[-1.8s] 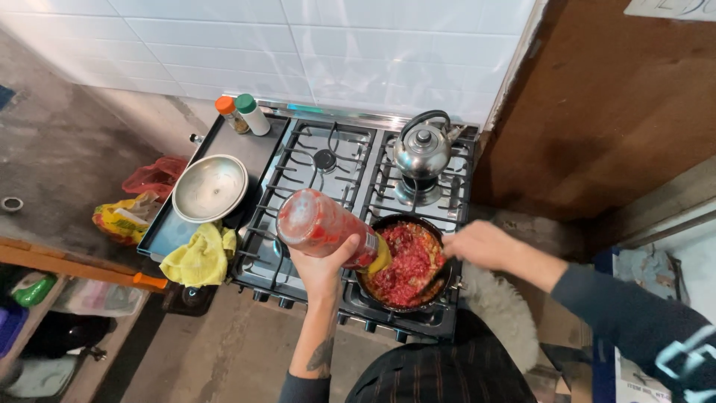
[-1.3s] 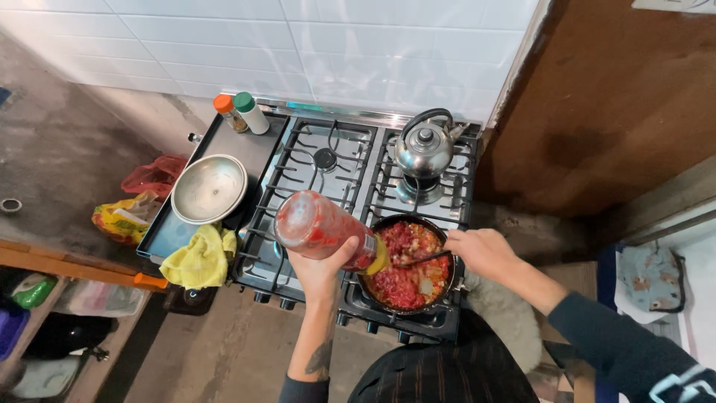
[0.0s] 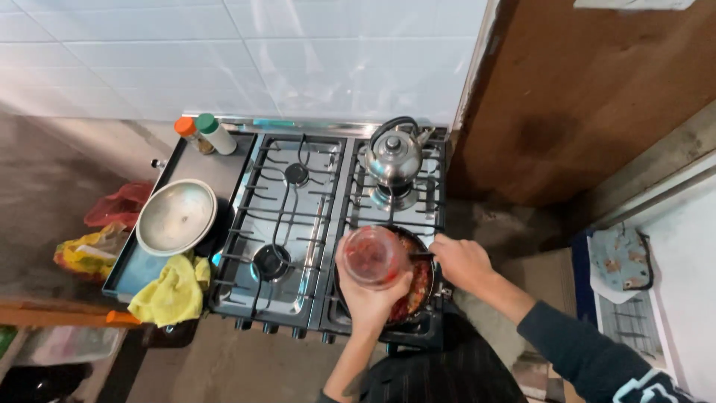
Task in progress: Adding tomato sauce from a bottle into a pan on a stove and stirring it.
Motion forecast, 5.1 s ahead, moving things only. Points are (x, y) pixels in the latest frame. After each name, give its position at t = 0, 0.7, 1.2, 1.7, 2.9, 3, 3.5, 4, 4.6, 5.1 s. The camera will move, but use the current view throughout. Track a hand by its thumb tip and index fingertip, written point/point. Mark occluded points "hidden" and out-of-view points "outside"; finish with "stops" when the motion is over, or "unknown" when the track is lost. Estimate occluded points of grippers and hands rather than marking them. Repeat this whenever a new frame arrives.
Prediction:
tomato sauce bottle with yellow label: (374, 257) (341, 254) (325, 258) (322, 257) (316, 256) (316, 256) (314, 257) (318, 255) (315, 258) (311, 260)
black spatula: (425, 255) (429, 277) (429, 270) (425, 284) (408, 292) (406, 294) (424, 299) (424, 263) (408, 233) (425, 278)
left hand: (409, 275)/(352, 234) (375, 265)/(325, 236) (353, 263)/(308, 238) (348, 262)/(298, 236) (340, 260)/(296, 237) (341, 260)/(293, 236) (338, 259)/(296, 236) (341, 260)/(296, 236) (339, 261)/(291, 238) (335, 263)/(287, 242)
right hand: (436, 259)/(439, 258) (451, 285)/(449, 279) (454, 298)/(448, 280) (451, 304)/(445, 282) (428, 306)/(428, 292) (427, 309)/(430, 294) (441, 304)/(440, 296) (447, 257)/(440, 257) (437, 229)/(429, 228) (450, 267)/(442, 266)

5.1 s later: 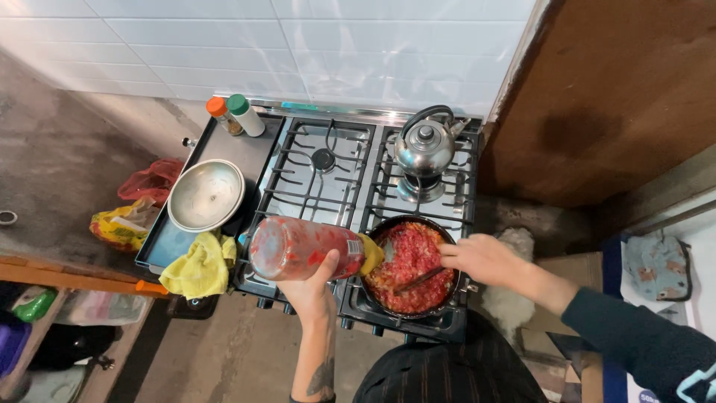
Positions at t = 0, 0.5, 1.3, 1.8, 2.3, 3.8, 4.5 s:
black spatula: (430, 274) (413, 287) (430, 288) (406, 237) (432, 267) (429, 295) (425, 294)
right hand: (456, 264)/(448, 263) (434, 305)/(435, 288) (456, 301)/(451, 290) (429, 240)/(419, 234) (457, 259)/(441, 257) (441, 306)/(450, 305) (444, 313)/(447, 296)

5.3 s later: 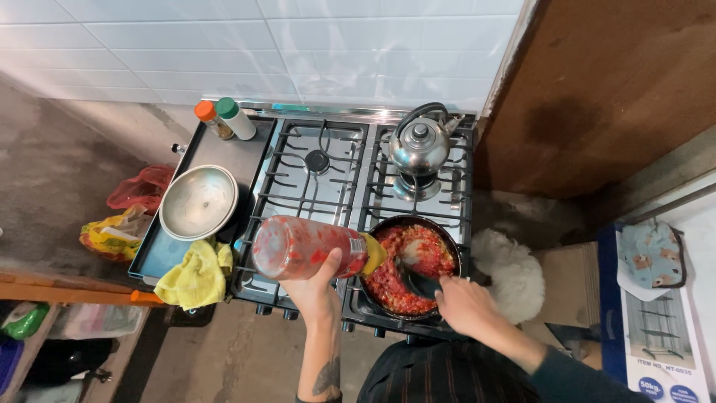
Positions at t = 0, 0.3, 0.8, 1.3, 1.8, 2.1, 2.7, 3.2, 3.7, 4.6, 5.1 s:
tomato sauce bottle with yellow label: (315, 250) (327, 258) (364, 250) (368, 242) (374, 248) (363, 247) (320, 251) (322, 254) (334, 248) (342, 264) (348, 280)
black spatula: (427, 287) (439, 265) (435, 268) (435, 261) (440, 270) (439, 266) (422, 284) (428, 263) (424, 285) (436, 281) (424, 259)
left hand: (339, 252)/(293, 229) (361, 269)/(311, 237) (402, 267)/(338, 226) (405, 259)/(344, 219) (412, 268)/(348, 222) (400, 264)/(338, 222) (351, 261)/(304, 225) (353, 264)/(306, 228) (370, 261)/(320, 229) (379, 280)/(312, 238) (387, 296)/(318, 250)
right hand: (442, 291)/(450, 290) (454, 276)/(464, 272) (451, 279)/(458, 273) (454, 277)/(458, 269) (455, 278)/(460, 270) (455, 274)/(463, 269) (431, 285)/(443, 283) (441, 271)/(454, 269) (436, 293)/(447, 289) (452, 270)/(451, 270) (442, 249)/(443, 250)

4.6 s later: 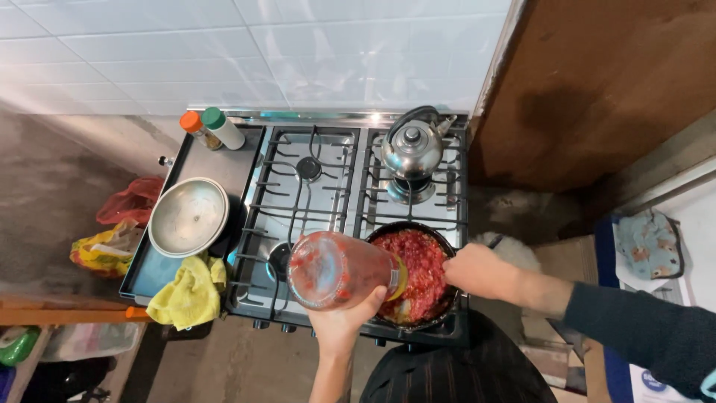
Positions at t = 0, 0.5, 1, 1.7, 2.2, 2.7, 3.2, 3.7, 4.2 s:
tomato sauce bottle with yellow label: (345, 272) (350, 290) (357, 274) (343, 252) (348, 252) (340, 264) (328, 260) (301, 255) (289, 259)
black spatula: (443, 289) (432, 265) (431, 258) (430, 247) (433, 259) (440, 255) (438, 252) (442, 258) (434, 251)
left hand: (383, 291)/(315, 244) (390, 308)/(321, 256) (396, 290)/(325, 247) (377, 268)/(319, 236) (386, 270)/(326, 229) (382, 285)/(329, 237) (360, 275)/(311, 232) (299, 262)/(257, 237) (259, 265)/(251, 242)
right hand: (460, 278)/(459, 277) (450, 255)/(451, 257) (451, 259)/(452, 260) (451, 257)/(454, 259) (454, 254)/(456, 253) (467, 257)/(462, 247) (471, 264)/(447, 239) (460, 263)/(448, 248) (460, 263)/(438, 238)

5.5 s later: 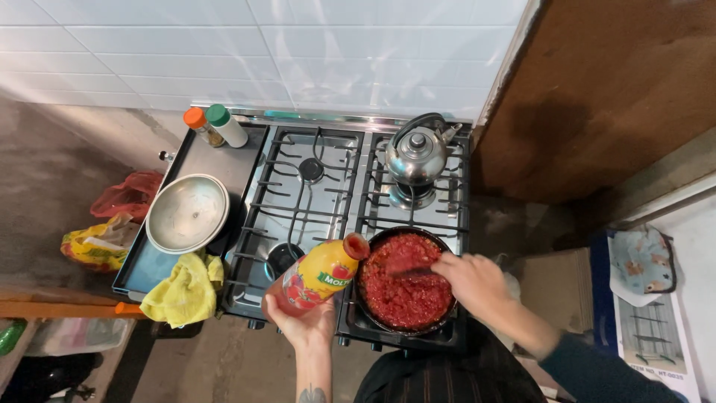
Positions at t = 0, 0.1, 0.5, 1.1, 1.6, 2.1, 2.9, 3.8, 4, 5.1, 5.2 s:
black spatula: (424, 270) (420, 257) (433, 291) (405, 256) (417, 280) (410, 314) (428, 301) (411, 260) (427, 273) (426, 260) (438, 260)
left hand: (265, 297)/(292, 270) (264, 296)/(294, 267) (266, 292)/(297, 266) (271, 291)/(301, 266) (270, 291)/(305, 264) (275, 293)/(303, 267) (273, 296)/(302, 269) (267, 308)/(289, 280) stops
right hand: (455, 273)/(436, 267) (452, 268)/(432, 258) (459, 299)/(447, 288) (436, 263)/(424, 255) (437, 266)/(429, 270) (444, 329)/(434, 310) (465, 315)/(448, 296) (423, 242)/(412, 247) (444, 255)/(429, 259) (453, 278)/(449, 258) (464, 274)/(461, 261)

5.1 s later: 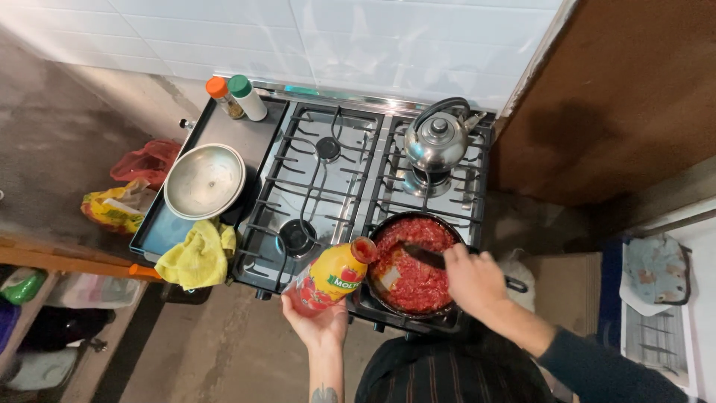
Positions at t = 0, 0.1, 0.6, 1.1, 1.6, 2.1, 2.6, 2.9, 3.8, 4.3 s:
tomato sauce bottle with yellow label: (330, 275) (330, 276) (329, 276) (330, 280) (332, 296) (349, 338) (372, 396) outside outside outside
black spatula: (434, 260) (446, 260) (441, 267) (431, 239) (423, 240) (417, 248) (434, 269) (433, 273) (430, 263) (410, 258)
left hand: (279, 296)/(299, 274) (280, 297)/(298, 273) (278, 296)/(299, 272) (280, 303)/(299, 280) (283, 324)/(302, 297) (317, 389)/(322, 354) outside outside outside outside
right hand: (461, 278)/(457, 258) (471, 275)/(469, 262) (472, 268)/(457, 262) (457, 232)/(447, 230) (453, 233)/(441, 235) (436, 233)/(427, 235) (445, 248)/(430, 253) (436, 247)/(432, 254) (424, 238)/(417, 249) (412, 233)/(409, 244)

